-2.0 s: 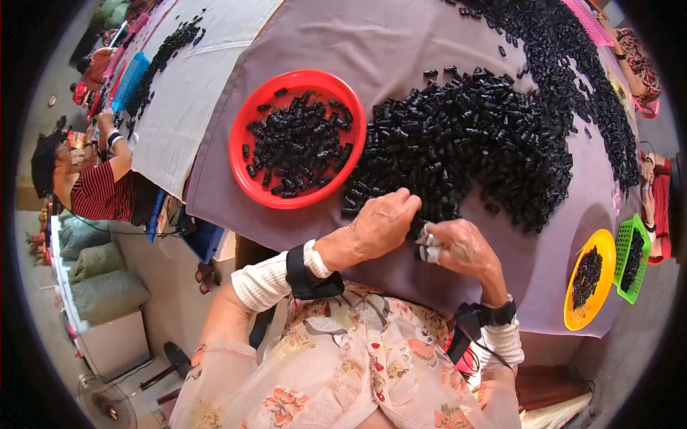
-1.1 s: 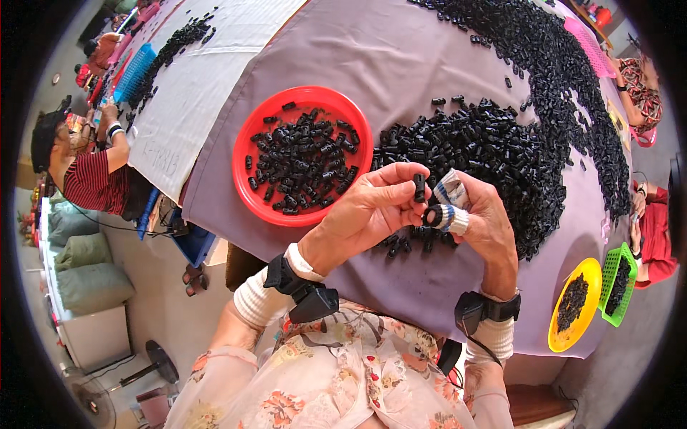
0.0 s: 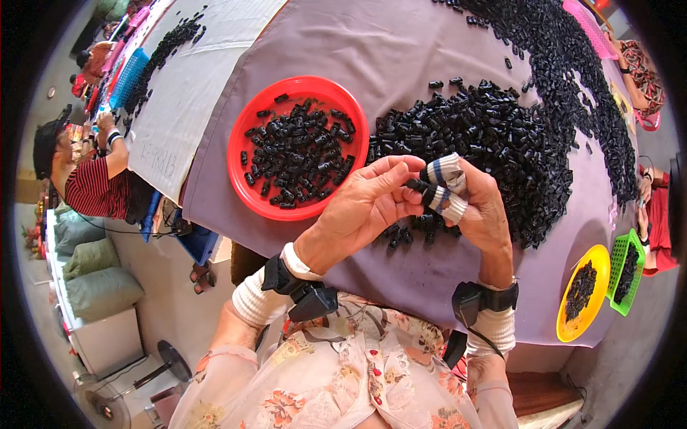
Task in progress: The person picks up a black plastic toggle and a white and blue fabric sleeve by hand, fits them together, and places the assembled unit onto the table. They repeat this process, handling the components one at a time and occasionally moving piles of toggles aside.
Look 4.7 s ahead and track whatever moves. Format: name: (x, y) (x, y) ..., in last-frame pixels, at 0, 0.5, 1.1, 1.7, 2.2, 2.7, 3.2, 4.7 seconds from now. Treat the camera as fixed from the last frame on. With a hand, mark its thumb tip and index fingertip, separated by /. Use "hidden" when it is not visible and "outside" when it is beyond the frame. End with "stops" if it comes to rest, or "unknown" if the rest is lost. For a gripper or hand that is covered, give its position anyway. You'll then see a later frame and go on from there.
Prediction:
tape-wrapped trimming knife: (455, 180) (454, 183) (455, 184) (452, 189) (439, 183) (438, 186) (438, 188) (435, 202)
left hand: (403, 164)/(418, 161) (391, 166)/(412, 162) (401, 175)/(416, 165) (400, 169)/(416, 169) (402, 171)/(420, 168) (410, 172)/(426, 170) (411, 176)/(428, 174) (412, 183)/(424, 180)
right hand: (433, 201)/(432, 181) (430, 201)/(433, 180) (432, 203)/(431, 191) (424, 203)/(432, 189) (412, 212)/(432, 195) (412, 216)/(431, 198) (413, 220)/(434, 202) (412, 219)/(432, 210)

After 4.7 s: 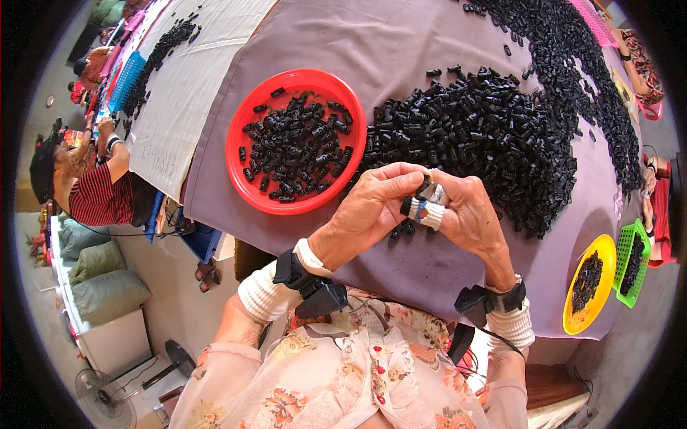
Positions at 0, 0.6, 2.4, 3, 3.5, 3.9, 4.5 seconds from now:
tape-wrapped trimming knife: (436, 192) (442, 183) (445, 180) (445, 178) (442, 182) (439, 182) (437, 188)
left hand: (411, 172)/(424, 170) (416, 172)/(429, 169) (409, 170)/(425, 167) (419, 185)/(429, 169) (408, 174)/(425, 169) (409, 173)/(424, 170) (414, 174)/(426, 171)
right hand: (412, 210)/(433, 201) (418, 210)/(440, 198) (417, 210)/(442, 196) (419, 205)/(439, 188) (417, 209)/(438, 191) (415, 211)/(437, 195) (415, 211)/(432, 198)

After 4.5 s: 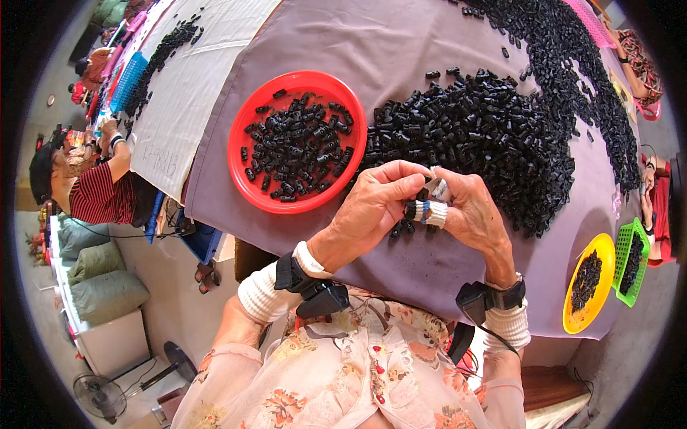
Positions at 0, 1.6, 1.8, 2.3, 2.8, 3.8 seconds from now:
tape-wrapped trimming knife: (437, 187) (491, 168) (489, 170) (464, 118) (512, 128) (547, 152)
left hand: (414, 173)/(426, 170) (299, 137)/(299, 127) (378, 187)/(382, 182) (395, 218)/(406, 210) (391, 214)/(406, 212) (391, 204)/(398, 201)
right hand: (415, 209)/(432, 197) (467, 187)/(480, 187) (466, 179)/(472, 182) (452, 148)/(453, 133) (494, 160)/(484, 138) (530, 175)/(525, 152)

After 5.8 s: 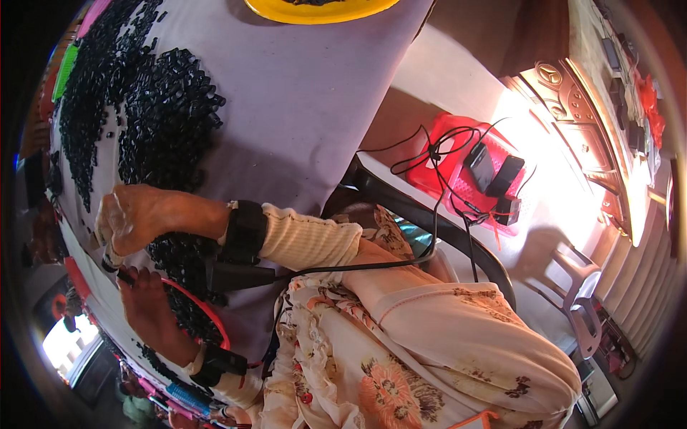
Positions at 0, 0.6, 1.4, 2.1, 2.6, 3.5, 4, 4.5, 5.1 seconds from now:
black plastic toggle: (126, 277) (152, 290) (172, 303) (165, 298) hidden hidden (156, 282) (154, 274) (154, 269)
tape-wrapped trimming knife: (97, 238) (136, 264) (149, 256) (125, 278) (116, 292) (110, 267) (145, 265) (146, 260) (149, 257)
left hand: (119, 284)/(123, 269) (147, 301)/(148, 286) (167, 308)/(164, 295) (161, 306)/(160, 292) (148, 311)/(144, 297) (148, 297)/(134, 273) (151, 292)/(146, 273) (147, 288)/(145, 267) (147, 279)/(145, 260)
right hand: (118, 250)/(111, 245) (156, 274)/(154, 265) (164, 267)/(161, 266) (140, 294)/(143, 282) (136, 306)/(134, 296) (123, 289)/(124, 278) (268, 123)/(266, 125) (341, 75)/(342, 86) (412, 177)/(409, 179)

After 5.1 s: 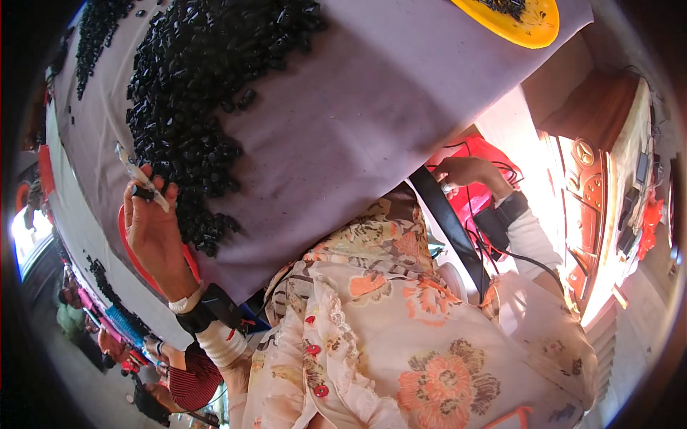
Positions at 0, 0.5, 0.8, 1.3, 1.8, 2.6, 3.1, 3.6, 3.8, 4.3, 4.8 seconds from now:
black plastic toggle: (144, 193) (140, 195) (139, 197) (144, 193) (147, 199) (149, 204) (150, 212) (154, 219) (151, 221) (139, 231) (120, 243)
tape-wrapped trimming knife: (142, 177) (139, 183) (139, 185) (144, 183) (147, 189) (148, 195) (148, 202) (149, 208) (146, 211) (125, 216) (106, 230)
left hand: (131, 205)/(135, 179) (129, 205)/(132, 183) (129, 207)/(133, 186) (133, 205)/(137, 185) (135, 210)/(140, 190) (139, 218)/(141, 197) (142, 225)/(140, 204) (145, 228)/(144, 209) (144, 230)/(142, 212) (132, 241)/(132, 224) (123, 255)/(119, 236)

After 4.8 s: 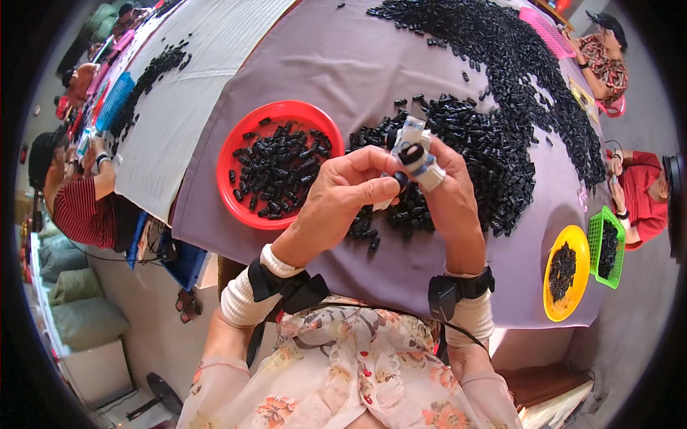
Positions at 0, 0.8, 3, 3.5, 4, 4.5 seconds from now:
black plastic toggle: (399, 180) (373, 163) (385, 171) (384, 177) (390, 176) (386, 181)
tape-wrapped trimming knife: (399, 156) (421, 127) (410, 169) (406, 174) stops
left hand: (393, 186)/(398, 174) (356, 155)/(373, 150) (364, 158)/(378, 158) (365, 161)/(381, 162) (382, 179)/(392, 166) (371, 169)/(386, 167)
right hand: (408, 158)/(398, 148) (416, 144)/(401, 127) (394, 189)/(394, 173) (388, 196)/(396, 186) (389, 198)/(397, 184) (387, 199)/(398, 191)

